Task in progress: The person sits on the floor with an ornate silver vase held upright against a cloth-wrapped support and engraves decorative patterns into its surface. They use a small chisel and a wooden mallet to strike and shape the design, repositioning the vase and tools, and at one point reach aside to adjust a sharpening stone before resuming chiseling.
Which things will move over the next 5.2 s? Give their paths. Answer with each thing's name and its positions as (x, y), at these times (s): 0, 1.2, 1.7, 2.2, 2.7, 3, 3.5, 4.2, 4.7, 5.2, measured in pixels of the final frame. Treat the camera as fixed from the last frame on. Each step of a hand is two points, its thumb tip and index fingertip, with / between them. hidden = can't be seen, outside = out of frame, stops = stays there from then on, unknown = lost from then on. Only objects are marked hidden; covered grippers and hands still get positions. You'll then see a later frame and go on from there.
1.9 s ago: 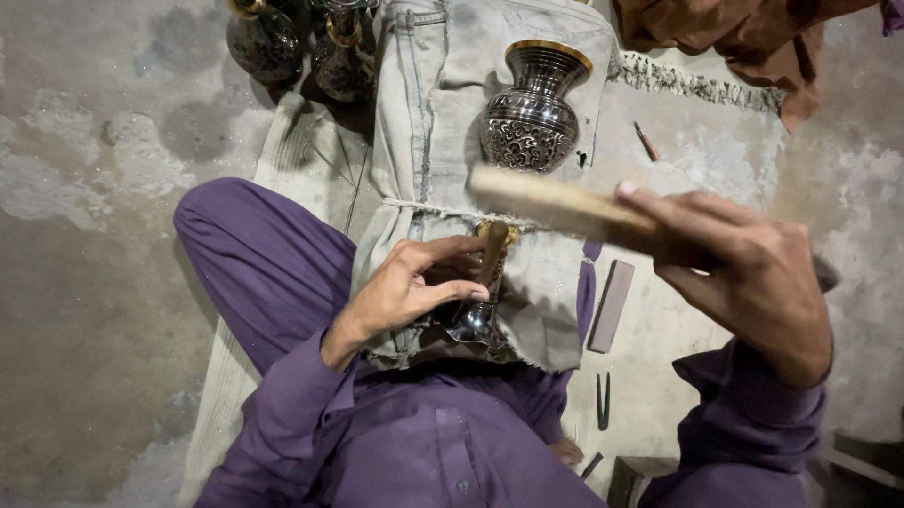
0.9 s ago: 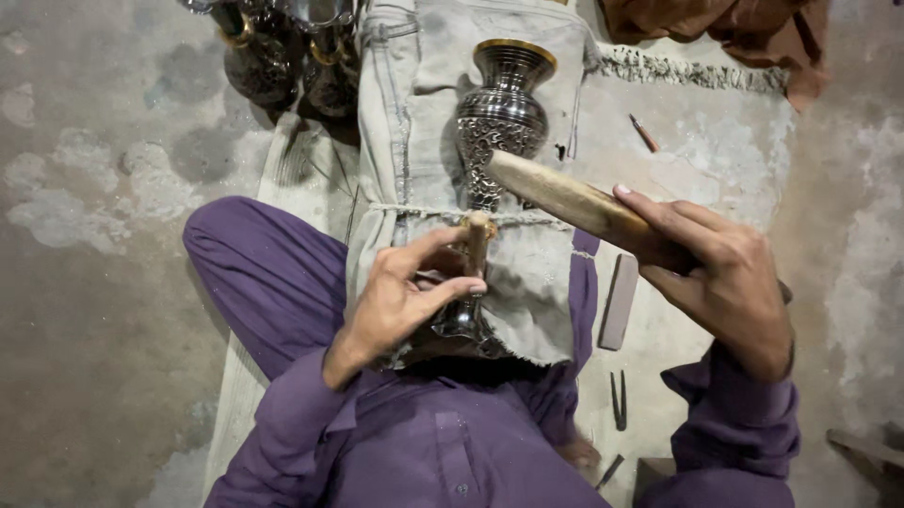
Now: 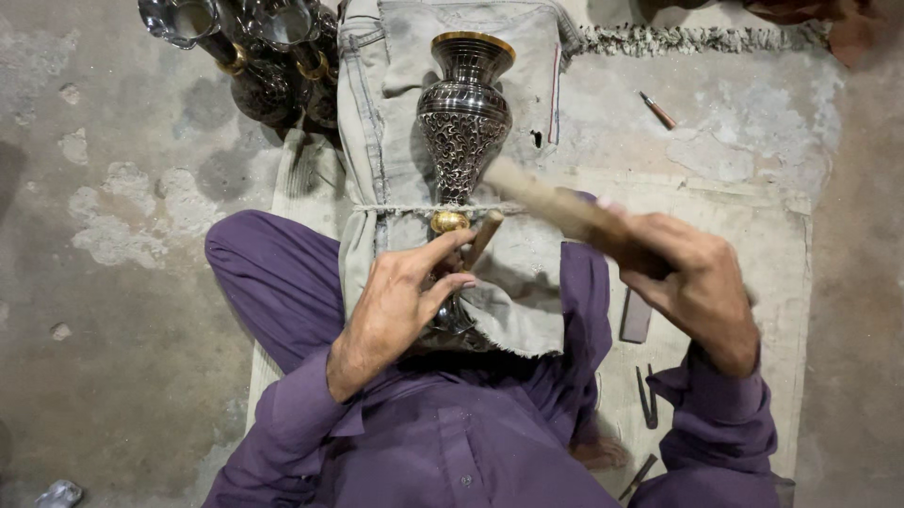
wooden mallet stick: (614, 237) (572, 367) (465, 323) (465, 295) (455, 309) (455, 313) (568, 326) (518, 397) (514, 406) (514, 406)
small wooden-handled chisel: (477, 247) (288, 263) (352, 242) (380, 289) (347, 268) (328, 255) (314, 234) (440, 321) (509, 236) (484, 236)
left hand: (474, 280)/(473, 229) (306, 268)/(293, 256) (370, 234)/(367, 230) (399, 295)/(398, 279) (388, 293)/(392, 277) (339, 257)/(344, 236) (331, 246)/(316, 213) (428, 328)/(434, 304) (477, 240)/(482, 198) (475, 224)/(486, 206)
right hand: (620, 272)/(610, 212) (582, 390)/(571, 342) (489, 345)/(478, 301) (481, 320)/(474, 279) (475, 320)/(462, 290) (478, 316)/(466, 291) (556, 346)/(545, 303) (517, 424)/(530, 412) (511, 250)/(503, 213) (488, 246)/(485, 222)

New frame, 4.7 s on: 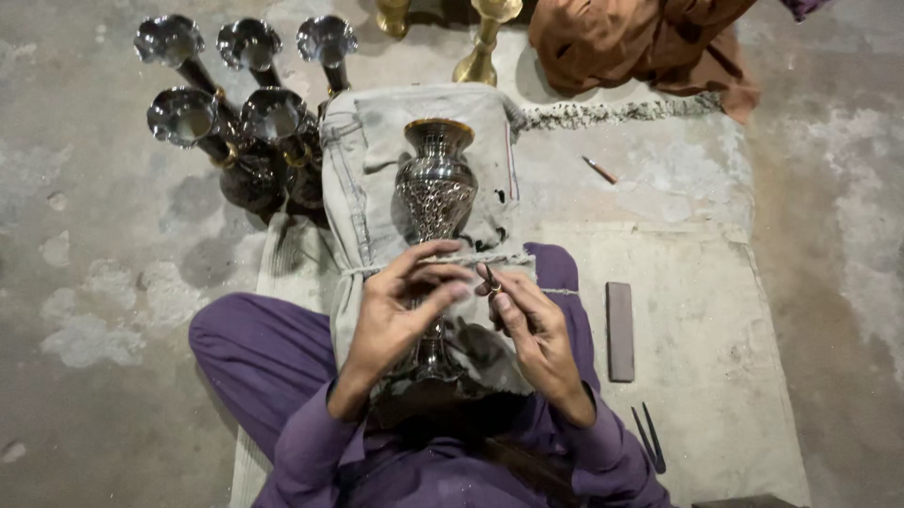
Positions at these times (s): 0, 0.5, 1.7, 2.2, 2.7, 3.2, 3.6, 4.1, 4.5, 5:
small wooden-handled chisel: (492, 286) (468, 289) (467, 292) (461, 300) (457, 301) (641, 329) (621, 349) (616, 408) (604, 408) (602, 410)
left hand: (463, 292)/(462, 253) (459, 278)/(467, 261) (457, 278)/(464, 262) (450, 280)/(455, 273) (442, 281)/(457, 278) (361, 268)/(369, 280) (295, 280)/(296, 296) (289, 321)/(281, 327) unknown
right hand: (496, 299)/(483, 267) (473, 299)/(467, 277) (472, 302)/(466, 280) (470, 314)/(461, 285) (471, 315)/(457, 288) (617, 313)/(636, 300) (588, 338)/(617, 327) (605, 392)/(614, 376) (592, 395)/(596, 382) (592, 396)/(594, 383)

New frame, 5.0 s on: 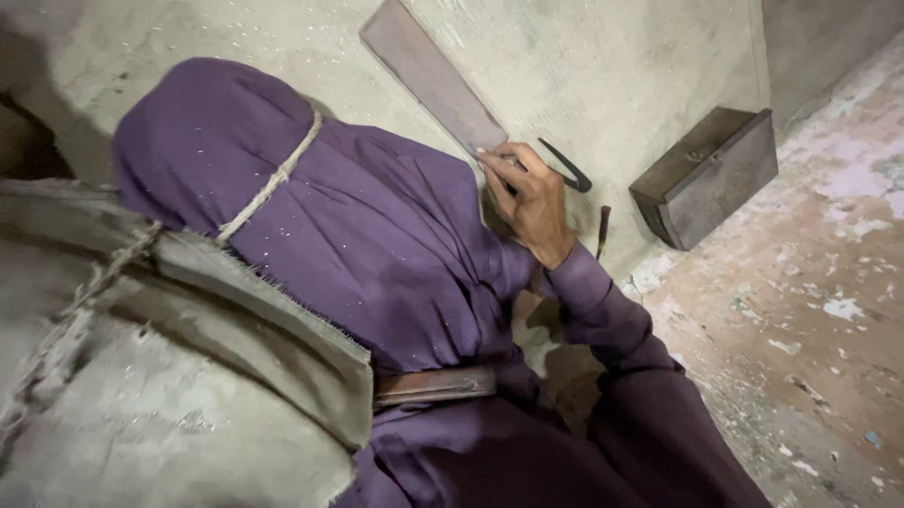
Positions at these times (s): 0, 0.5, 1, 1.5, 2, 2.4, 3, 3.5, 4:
small wooden-handled chisel: (501, 174) (491, 165) (477, 148) (472, 144) (486, 161) (481, 153) (501, 182) (491, 170) (481, 151)
rectangular sharpening stone: (434, 79) (434, 79) (445, 91) (444, 90) (448, 94) stops
left hand: (248, 364)/(230, 316) (412, 20)/outside (413, 53)/(437, 38) (424, 50)/(436, 43) (431, 45)/(438, 41) (430, 46)/(437, 42) stops
right hand: (483, 163)/(477, 146) (474, 157)/(470, 142) (466, 153)/(461, 138) (466, 149)/(460, 133) (474, 155)/(468, 138) (472, 153)/(465, 136) (483, 165)/(478, 151) (479, 161)/(473, 143) (470, 147)/(465, 129)

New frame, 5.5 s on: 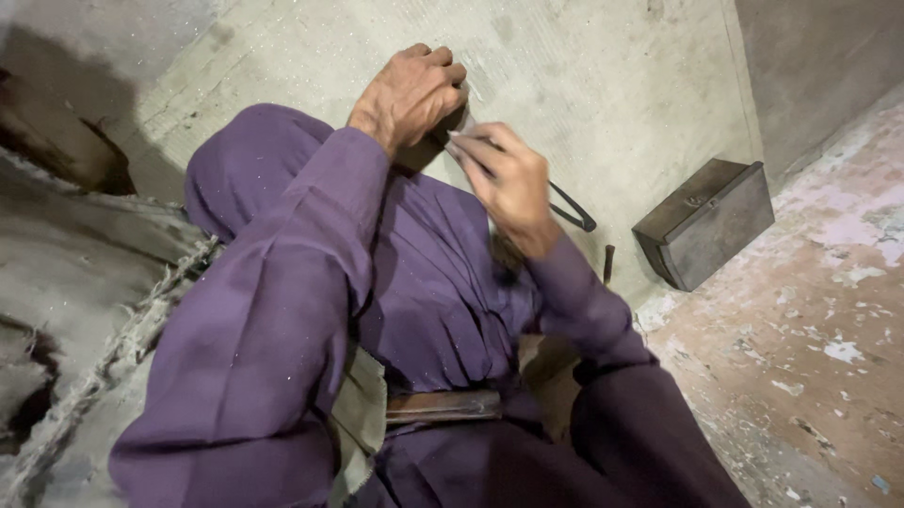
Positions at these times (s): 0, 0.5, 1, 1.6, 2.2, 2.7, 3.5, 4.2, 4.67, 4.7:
small wooden-handled chisel: (473, 155) (520, 216) (516, 214) (509, 206) (513, 215) (503, 198) (516, 220) (468, 147) (517, 217) (517, 218)
right hand: (466, 164)/(460, 143) (505, 205)/(504, 192) (501, 204)/(500, 190) (494, 195)/(491, 185) (499, 199)/(495, 184) (489, 188)/(490, 178) (493, 197)/(494, 186) (459, 148)/(458, 130) (501, 207)/(500, 193) (500, 207)/(500, 193)

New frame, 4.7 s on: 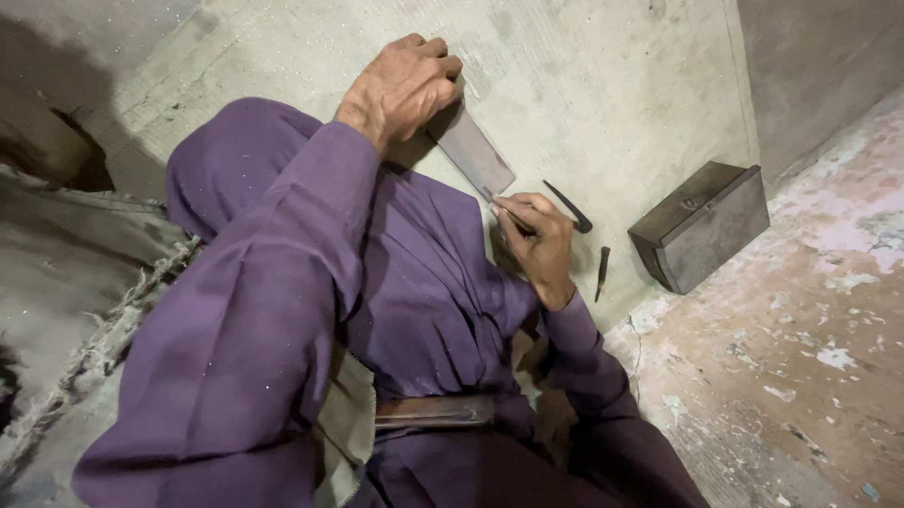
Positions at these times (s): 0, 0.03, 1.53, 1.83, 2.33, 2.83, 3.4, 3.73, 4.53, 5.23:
small wooden-handled chisel: (513, 217) (513, 219) (479, 177) (496, 200) (482, 183) (469, 166) (477, 176) (473, 168) (498, 146) (306, 341)
left hand: (437, 87)/(449, 85) (437, 87)/(449, 85) (441, 89)/(450, 87) (442, 89)/(448, 88) (445, 88)/(450, 86) (452, 87)/(450, 87) (450, 89)/(451, 88) (449, 83)/(453, 83) (487, 6)/(495, 5) (268, 426)/(244, 386)
right hand: (497, 207)/(496, 193) (496, 207)/(496, 193) (473, 177)/(474, 167) (481, 187)/(482, 181) (469, 174)/(471, 165) (463, 162)/(465, 157) (465, 165)/(469, 161) (462, 160)/(463, 153) (482, 143)/(491, 114) (341, 304)/(323, 275)

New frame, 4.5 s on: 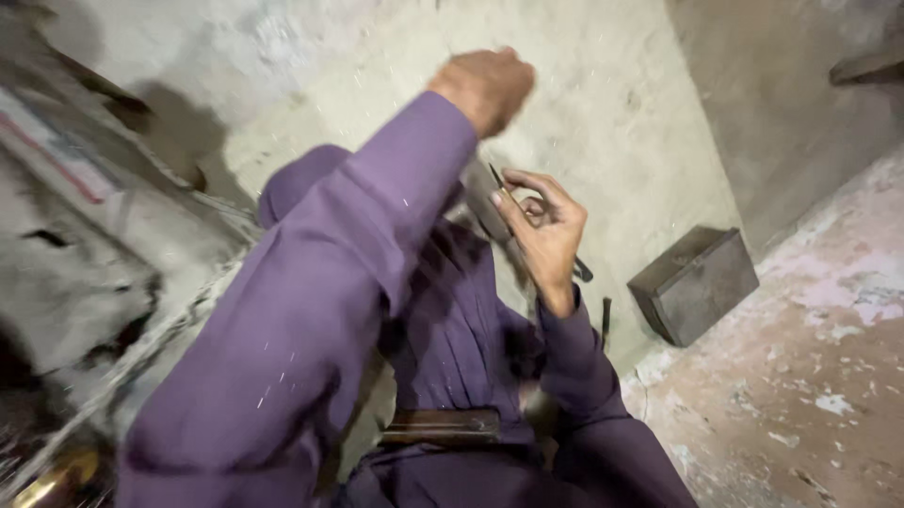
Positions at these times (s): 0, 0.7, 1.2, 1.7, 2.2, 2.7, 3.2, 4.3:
wooden mallet stick: (438, 426) (438, 426) (438, 426) (438, 426) (438, 426) (438, 426) (446, 394) (365, 168)
small wooden-handled chisel: (508, 195) (352, 305) (296, 350) (279, 357) (113, 389) outside outside outside
engraved silver vase with gold band: hidden outside outside outside outside (83, 336) (74, 358) (74, 358)
left hand: (502, 93)/(509, 93) (322, 353)/(313, 312) (176, 380)/(217, 366) (194, 387)/(204, 353) (100, 416)/(149, 363) outside outside (36, 278)/outside
right hand: (496, 192)/(503, 169) (377, 292)/(366, 266) (311, 365)/(294, 342) (298, 367)/(269, 344) (267, 478)/outside (292, 414)/(228, 420) (459, 380)/(451, 352) (449, 204)/(422, 132)

